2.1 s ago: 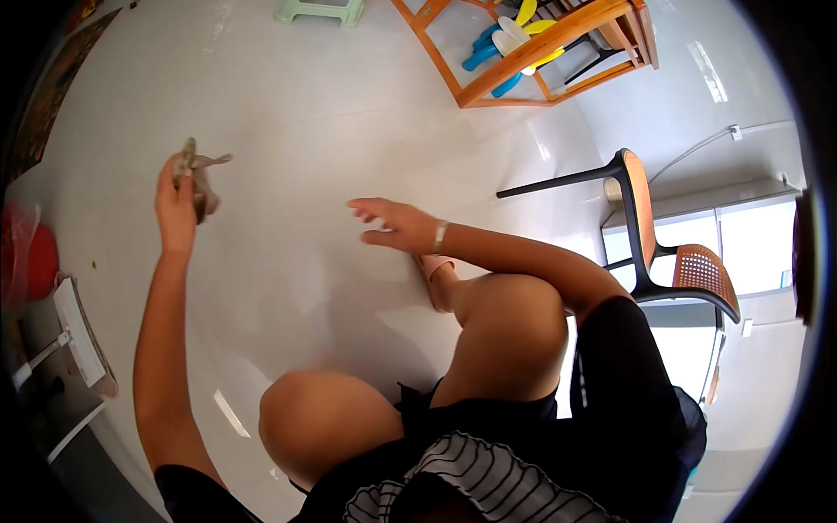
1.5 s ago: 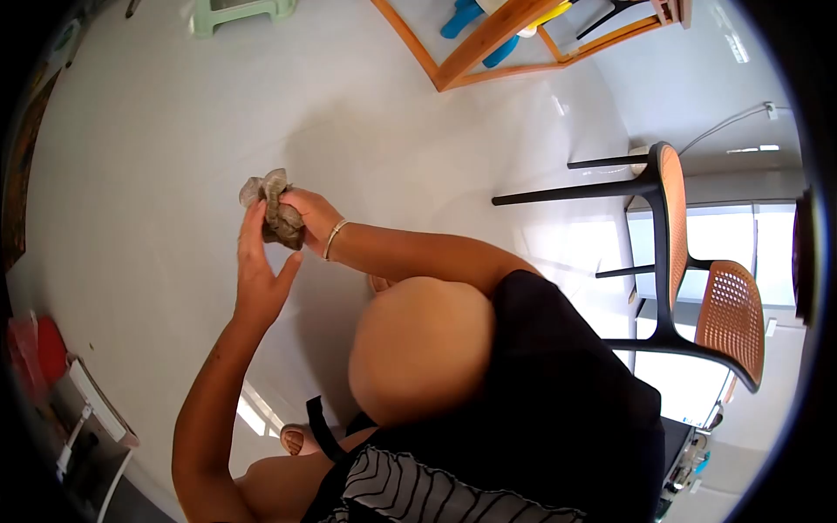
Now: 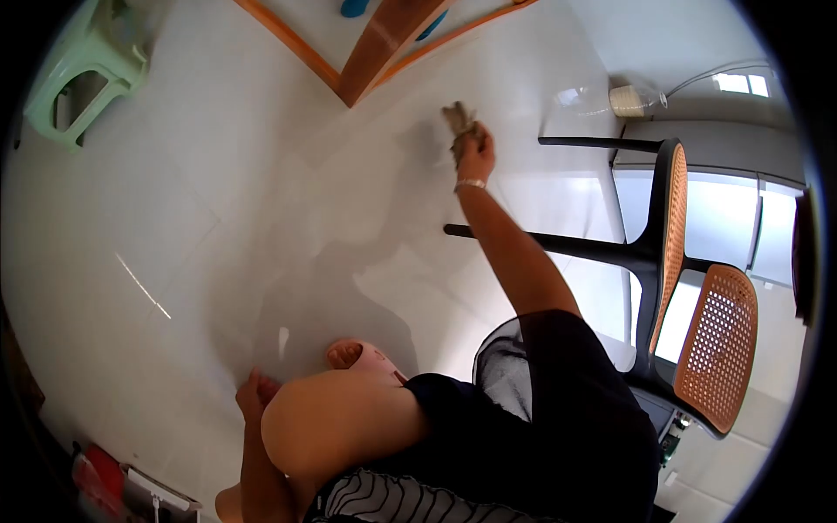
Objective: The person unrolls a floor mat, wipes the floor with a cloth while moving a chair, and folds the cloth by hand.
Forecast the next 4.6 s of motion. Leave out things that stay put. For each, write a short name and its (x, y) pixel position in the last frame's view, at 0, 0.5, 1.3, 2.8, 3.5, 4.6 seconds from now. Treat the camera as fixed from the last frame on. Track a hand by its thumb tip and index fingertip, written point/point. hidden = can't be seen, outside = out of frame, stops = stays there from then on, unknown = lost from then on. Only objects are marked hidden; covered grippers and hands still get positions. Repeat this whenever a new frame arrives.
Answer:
beige striped cleaning cloth: (460, 129) (493, 117) (296, 136) (293, 100) (163, 349) (205, 411)
left hand: (253, 366)/(263, 379) (251, 368)/(259, 381) (253, 368)/(261, 380) (251, 368)/(260, 379) (247, 374)/(261, 379) (299, 497)/(303, 491)
right hand: (469, 131)/(477, 118) (479, 125)/(487, 111) (303, 164)/(291, 142) (299, 120)/(292, 97) (176, 340)/(157, 332) (209, 415)/(200, 408)

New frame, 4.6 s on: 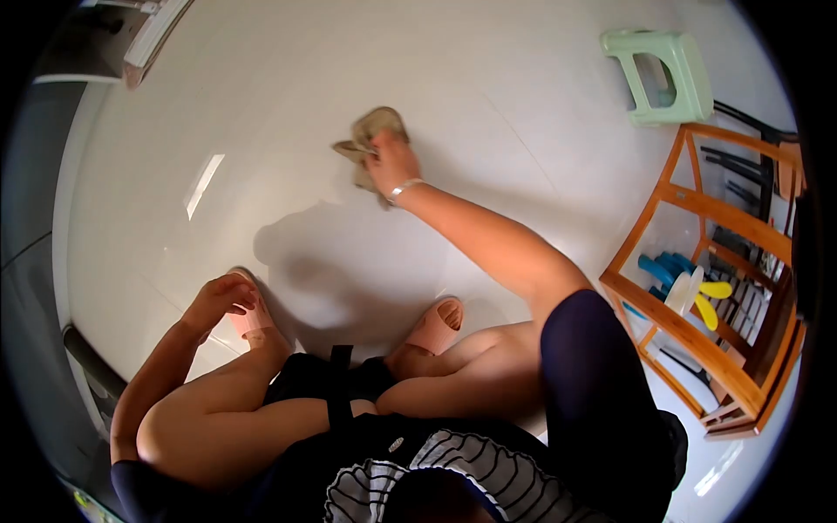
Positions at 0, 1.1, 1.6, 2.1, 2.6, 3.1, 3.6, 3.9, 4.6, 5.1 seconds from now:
beige striped cleaning cloth: (373, 146) (450, 147) (313, 108) (207, 94) (284, 177) (191, 116) (344, 74) (197, 87) (135, 180) (130, 258)
left hand: (245, 288)/(251, 289) (179, 386)/(182, 387) (233, 306)/(235, 309) (249, 277)/(250, 283) (255, 252)/(253, 260) (216, 209)/(218, 222) (216, 207)/(218, 220) (219, 208)/(218, 221) (114, 227)/(131, 209) (125, 265)/(130, 257)
right hand: (367, 152)/(377, 140) (431, 155)/(461, 127) (293, 125)/(306, 93) (198, 92)/(214, 67) (272, 183)/(293, 162) (188, 106)/(198, 90) (333, 68)/(349, 61) (194, 82)/(201, 65) (127, 154)/(125, 156) (143, 261)/(128, 253)

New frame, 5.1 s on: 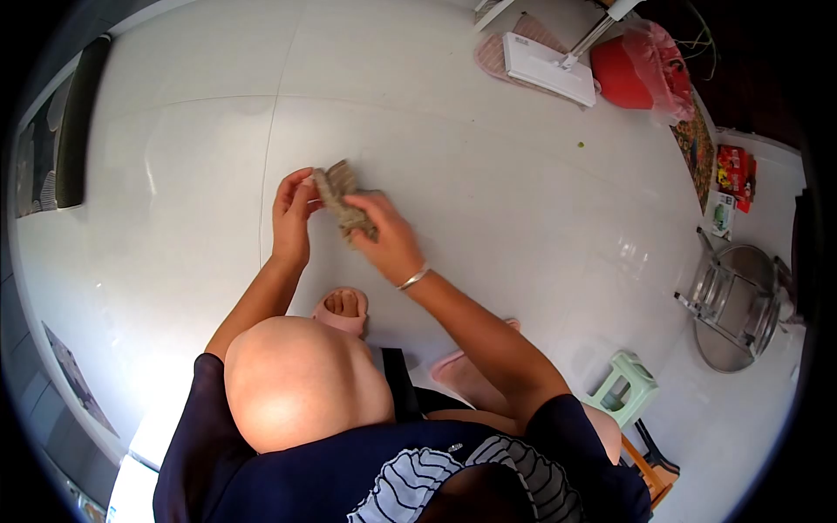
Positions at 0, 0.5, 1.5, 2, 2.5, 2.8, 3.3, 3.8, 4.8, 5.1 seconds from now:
beige striped cleaning cloth: (344, 200) (349, 171) (273, 204) (361, 85) (461, 143) (383, 86) (332, 57) (421, 20) (418, 50) (419, 52)
left hand: (311, 177)/(314, 168) (324, 218)/(318, 190) (310, 212)/(276, 188) (371, 100)/(377, 77) (452, 106)/(466, 106) (360, 49)/(371, 40) (340, 59)/(313, 33) (419, 14)/outside (419, 50)/(413, 37) (420, 53)/(415, 37)
right hand: (357, 228)/(350, 194) (357, 202)/(343, 181) (330, 235)/(321, 209) (398, 214)/(393, 190) (421, 234)/(416, 209) (404, 226)/(399, 205) (405, 223)/(399, 205) (428, 226)/(424, 208) (494, 145)/(495, 140) (493, 74)/(496, 72)

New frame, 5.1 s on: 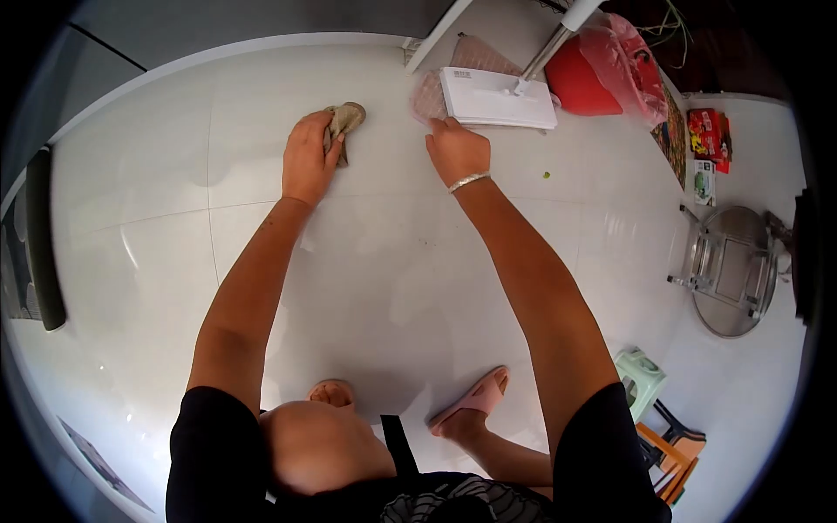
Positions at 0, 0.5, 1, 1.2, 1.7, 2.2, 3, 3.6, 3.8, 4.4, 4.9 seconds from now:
beige striped cleaning cloth: (340, 129) (339, 129) (390, 95) (422, 135) (492, 231) (371, 212) (475, 237) (431, 271) (490, 245) (493, 317) (555, 270)
pink mop pad: (434, 97) (445, 85) (457, 95) (455, 97) (437, 91) stops
left hand: (341, 131)/(332, 112) (338, 130)/(328, 111) (408, 99)/(398, 76) (441, 148)/(442, 120) (484, 207)/(489, 205) (348, 195)/(389, 186) (334, 301)/(334, 279) (340, 340)/(345, 325) (311, 362)/(311, 349) (319, 401)/(313, 393) (339, 398)/(331, 389)
right hand: (433, 130)/(435, 126) (456, 97)/(462, 95) (474, 105)/(471, 107) (471, 106)/(470, 106) (485, 109)/(483, 104) (367, 226)/(389, 183) (485, 236)/(487, 215) (437, 285)/(429, 263) (493, 254)/(491, 233) (485, 335)/(475, 327) (546, 288)/(544, 281)

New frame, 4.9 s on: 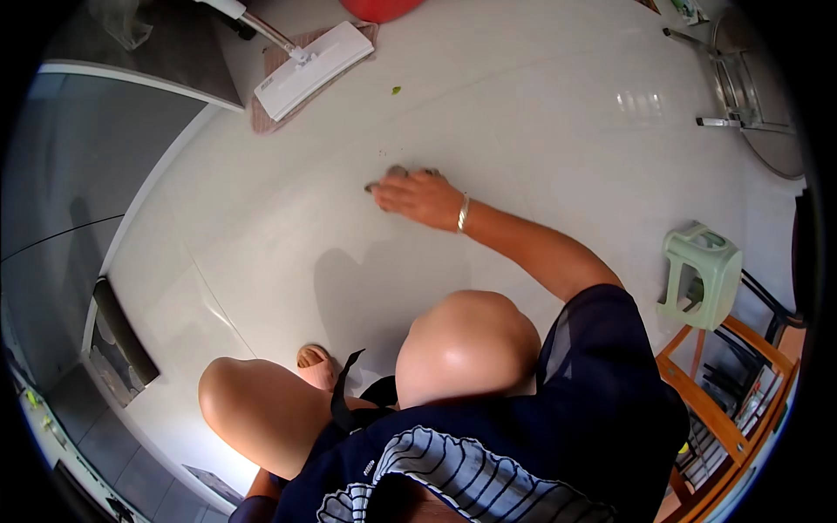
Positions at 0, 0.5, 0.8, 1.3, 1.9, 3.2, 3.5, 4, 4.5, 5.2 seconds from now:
beige striped cleaning cloth: (399, 179) (452, 176) (428, 129) (448, 114) (491, 41) (521, 86) (537, 58) (391, 95) (387, 93) (387, 57)
left hand: (325, 360)/(319, 355) (325, 354)/(317, 346) (322, 351)/(314, 342) (309, 338)/(295, 324) (288, 346)/(283, 342) (310, 182)/(318, 180) (271, 226)/(279, 225) (311, 141)/(319, 139) (352, 69)/(363, 66) (331, 50)/(339, 40)
right hand: (399, 202)/(387, 197) (466, 194)/(444, 199) (442, 147)/(424, 138) (455, 126)/(445, 102) (493, 34)/(496, 18) (529, 80)/(527, 61) (527, 59)/(535, 45) (409, 102)/(389, 90) (412, 62)/(395, 60) (431, 19)/(419, 10)

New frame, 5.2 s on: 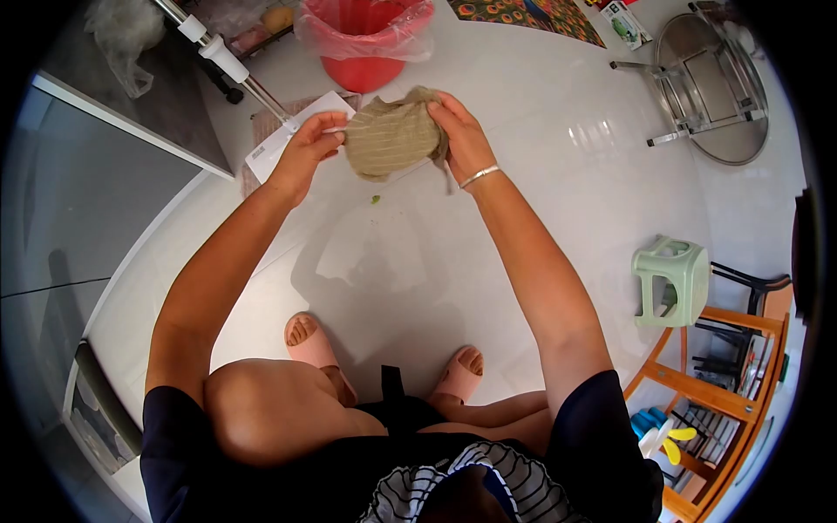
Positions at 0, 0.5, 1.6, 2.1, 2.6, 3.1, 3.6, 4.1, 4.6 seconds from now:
beige striped cleaning cloth: (392, 135) (392, 141) (381, 148) (377, 168) (366, 147) (358, 166) (361, 168) (373, 199) (379, 226)
left hand: (340, 126)/(344, 115) (388, 100)/(396, 98) (351, 169)/(361, 129) (334, 172)/(353, 160) (326, 166)/(343, 155) (326, 187)/(343, 165) (334, 177)/(344, 170) (351, 210)/(358, 203) (374, 237)/(372, 219)
right hand: (434, 100)/(421, 91) (422, 151)/(422, 121) (403, 131)/(404, 124) (409, 159)/(393, 151) (408, 146)/(387, 139) (394, 160)/(375, 154) (387, 161)/(374, 160) (405, 198)/(387, 193) (389, 234)/(384, 221)

